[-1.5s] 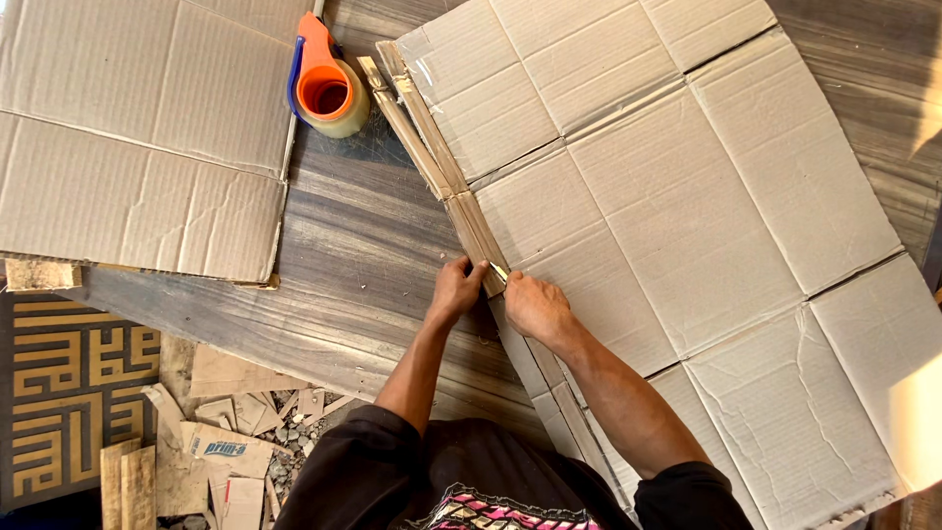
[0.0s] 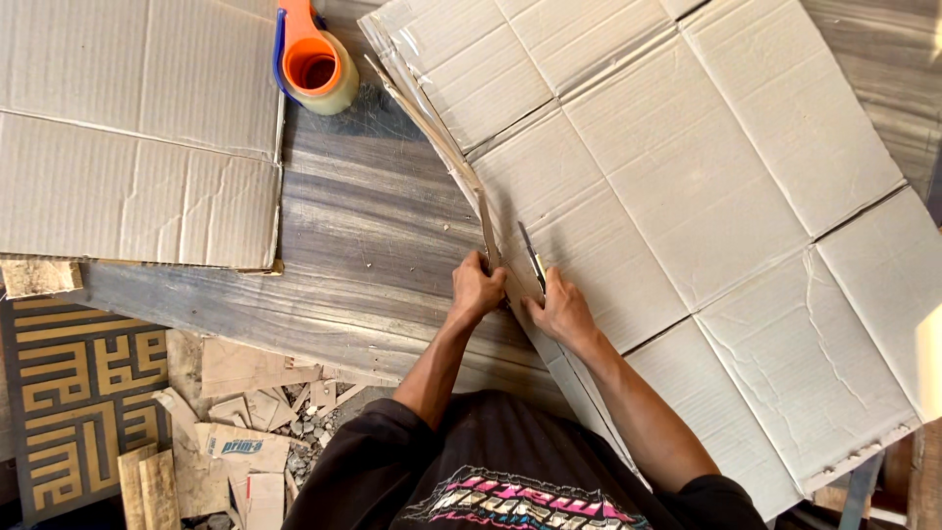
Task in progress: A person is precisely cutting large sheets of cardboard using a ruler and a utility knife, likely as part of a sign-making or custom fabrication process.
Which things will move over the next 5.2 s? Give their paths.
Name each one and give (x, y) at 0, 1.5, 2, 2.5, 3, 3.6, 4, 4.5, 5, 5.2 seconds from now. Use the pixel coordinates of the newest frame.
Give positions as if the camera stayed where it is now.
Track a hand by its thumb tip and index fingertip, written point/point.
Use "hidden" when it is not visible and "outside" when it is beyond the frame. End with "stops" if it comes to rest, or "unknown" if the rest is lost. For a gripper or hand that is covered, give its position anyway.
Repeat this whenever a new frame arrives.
yellow and black utility knife: (536, 265) (502, 319) (384, 356) (574, 263) (613, 271) (619, 252) (657, 197) (701, 191) (686, 263) (659, 274)
large flattened cardboard box: (684, 184) (684, 184) (684, 184) (684, 184) (687, 180) (685, 166) (713, 127) (702, 97) (712, 113) (720, 104)
long thin cardboard strip: (465, 174) (397, 315) (319, 382) (281, 416) (281, 416) (281, 416) (281, 416) (281, 416) hidden hidden
bent cardboard strip: (567, 380) (462, 396) (246, 493) (300, 458) hidden hidden hidden hidden hidden hidden
left hand: (500, 270)/(488, 269) (435, 475)/(418, 446) (323, 470)/(278, 447) (400, 326)/(375, 301) (500, 212)/(470, 212) (495, 192)/(488, 180) (514, 182)/(504, 164) (563, 215)/(550, 221) (629, 271)/(615, 269) (642, 259)/(646, 229)
right hand: (525, 300)/(542, 287) (469, 334)/(478, 322) (349, 354)/(367, 354) (554, 267)/(555, 270) (603, 281)/(611, 282) (605, 262)/(605, 268) (641, 199)/(655, 209) (686, 200)/(702, 204) (670, 270)/(679, 274) (648, 283)/(641, 299)

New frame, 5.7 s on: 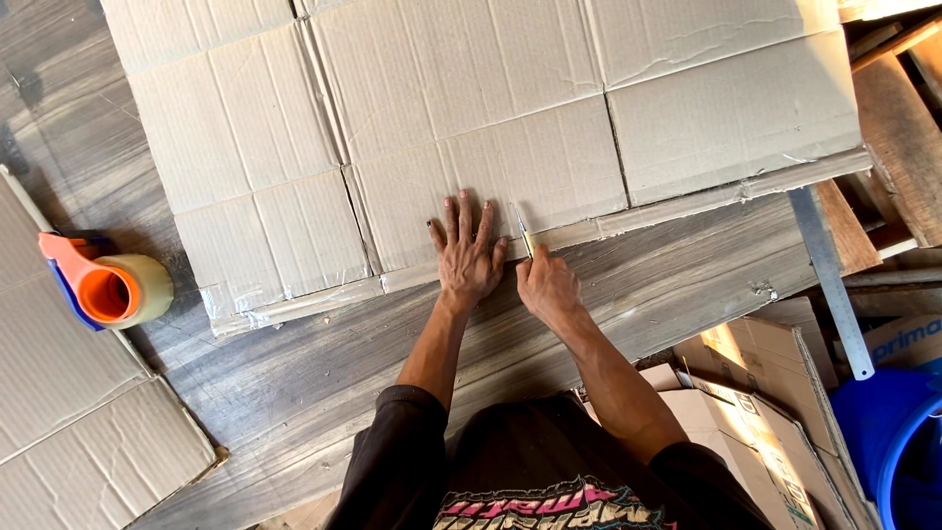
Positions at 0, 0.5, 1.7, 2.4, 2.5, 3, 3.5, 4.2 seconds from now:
yellow and black utility knife: (528, 241) (525, 237) (534, 267) (566, 306) (615, 289) (800, 283) (740, 384) (821, 471)
long steel ruler: (818, 250) (818, 250) (818, 250) (818, 250) (818, 250) (818, 250) (772, 304) outside
left hand: (506, 240)/(489, 204) (507, 239)/(490, 204) (505, 237)/(488, 201) (504, 233)/(487, 198) (510, 240)/(487, 205) (662, 307)/(665, 263) (742, 303)/(752, 316) (920, 418)/(913, 413)
right hand: (524, 265)/(531, 270) (525, 261)/(533, 262) (536, 290)/(546, 293) (554, 325)/(567, 329) (602, 305)/(609, 313) (769, 285)/(807, 295) (701, 381)/(720, 391) (782, 447)/(798, 475)

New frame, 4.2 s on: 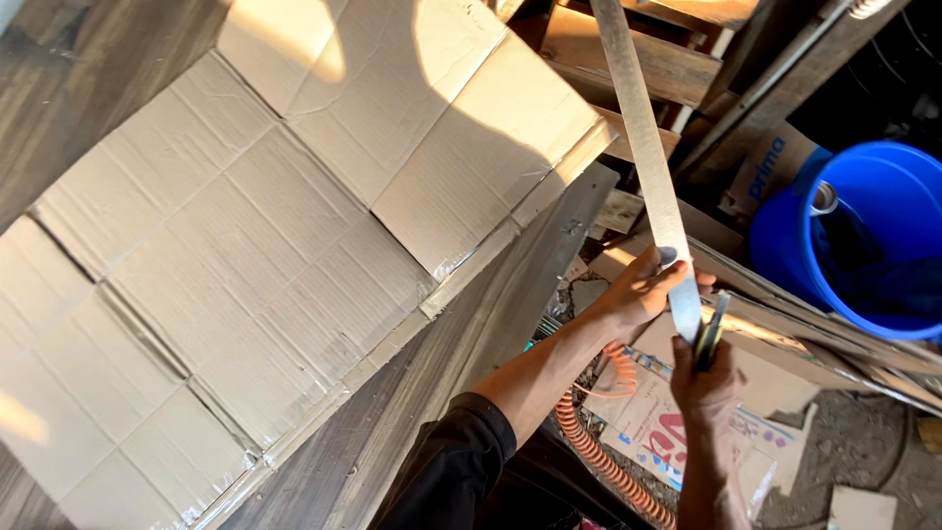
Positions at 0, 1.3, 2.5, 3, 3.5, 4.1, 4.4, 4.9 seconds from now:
yellow and black utility knife: (709, 336) (338, 352) (407, 276) (376, 275) (396, 231) (356, 239) (328, 280) (335, 256)
large flattened cardboard box: (235, 258) (235, 258) (223, 253) (240, 239) (257, 212) stops
long steel ruler: (636, 110) (419, 307) (421, 284) (422, 267) (427, 231) (405, 226) (390, 238) (385, 228)
left hand: (687, 263)/(691, 259) (442, 325)/(454, 314) (229, 464)/(274, 436) (271, 444)/(287, 432) (337, 385)/(339, 382) (320, 380)/(328, 374) (317, 381)/(319, 379) (311, 386)/(322, 376)
right hand: (672, 337)/(700, 351) (352, 370)/(360, 358) (404, 293)/(442, 279) (372, 291)/(411, 281) (392, 246)/(425, 237) (353, 250)/(367, 239) (334, 289)/(328, 269) (331, 267)/(347, 260)

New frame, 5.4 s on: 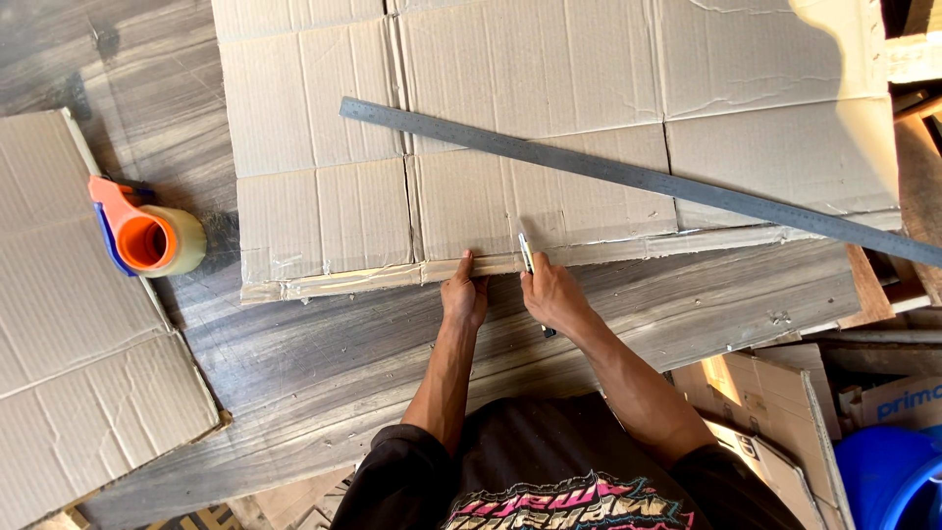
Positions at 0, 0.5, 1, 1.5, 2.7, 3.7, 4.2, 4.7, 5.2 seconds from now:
yellow and black utility knife: (528, 261) (522, 253) (521, 256) (518, 255) (530, 303) (520, 288) stops
left hand: (468, 249)/(475, 258) (472, 248)/(478, 254) (471, 251)/(477, 254) (470, 252)/(477, 257) (480, 274)/(483, 287) (507, 272)/(501, 234) stops
right hand: (523, 280)/(532, 277) (513, 279)/(524, 279) (510, 269)/(526, 265) (512, 293)/(525, 286) (519, 320)/(532, 326) (514, 311)/(520, 313) stops

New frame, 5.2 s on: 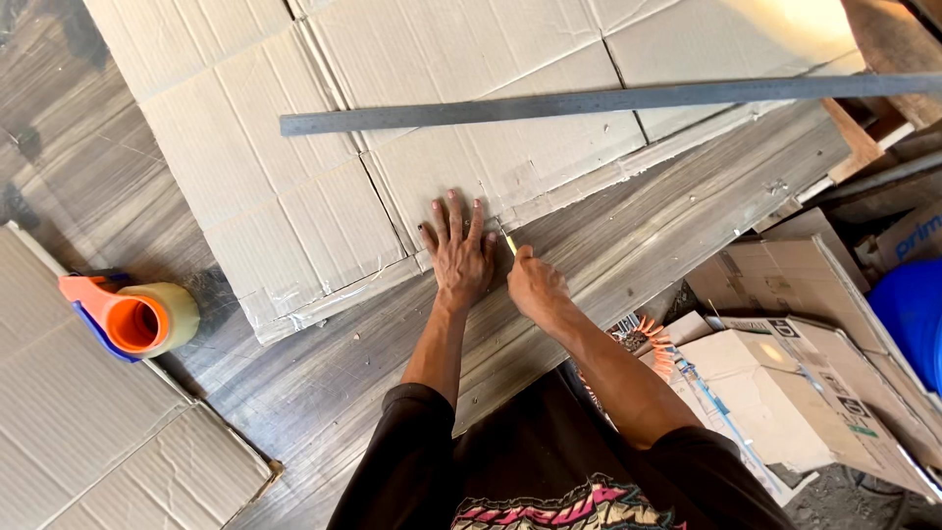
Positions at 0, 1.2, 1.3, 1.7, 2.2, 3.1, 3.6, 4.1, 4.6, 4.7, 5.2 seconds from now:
yellow and black utility knife: (512, 247) (507, 236) (505, 236) (507, 240) (514, 249) (554, 290) (581, 247) (587, 203) (559, 205) (555, 199) (551, 195)
small cardboard piece: hidden hidden hidden hidden (492, 225) (525, 264) (554, 253) (554, 253) hidden hidden hidden
left hand: (495, 235)/(479, 200) (494, 232)/(475, 199) (496, 234)/(475, 200) (496, 236)/(475, 200) (496, 232)/(475, 198) (503, 252)/(491, 215) (534, 247)/(517, 231) (511, 216)/(507, 220) (515, 196)/(514, 203) stops
right hand: (515, 272)/(523, 264) (508, 263)/(519, 258) (508, 265)/(519, 259) (507, 269)/(517, 266) (518, 280)/(527, 275) (554, 310)/(565, 313) (576, 269)/(586, 268) (580, 224)/(586, 226) (560, 231)/(572, 233) (555, 223)/(565, 226) (553, 219)/(565, 223)

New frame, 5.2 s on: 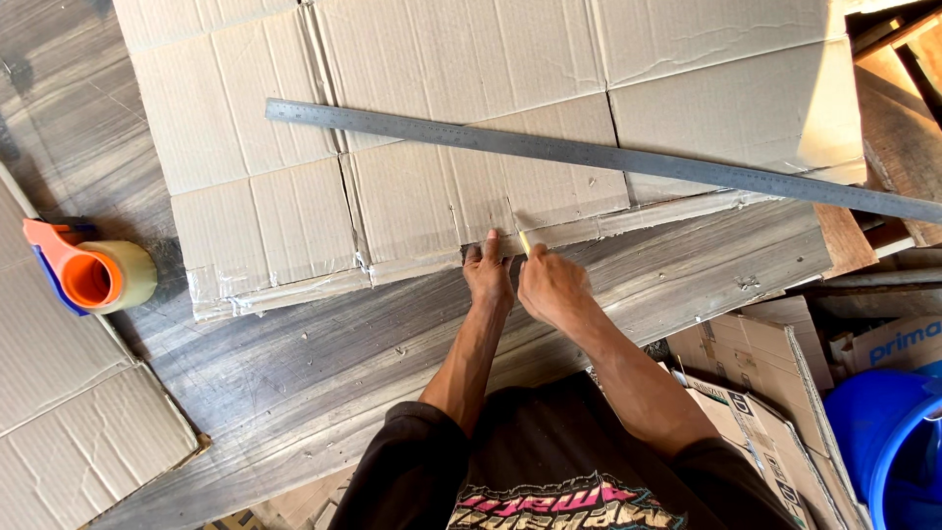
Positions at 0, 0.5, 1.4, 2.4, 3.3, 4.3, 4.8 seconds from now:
yellow and black utility knife: (525, 243) (526, 246) (527, 227) (519, 227) (533, 242) (534, 256) (537, 268)
right hand: (521, 268)/(534, 272) (525, 273)/(538, 276) (528, 248)/(536, 254) (520, 261)/(530, 260) (549, 269)/(555, 270) (551, 291)/(557, 299) (547, 301)/(552, 307)

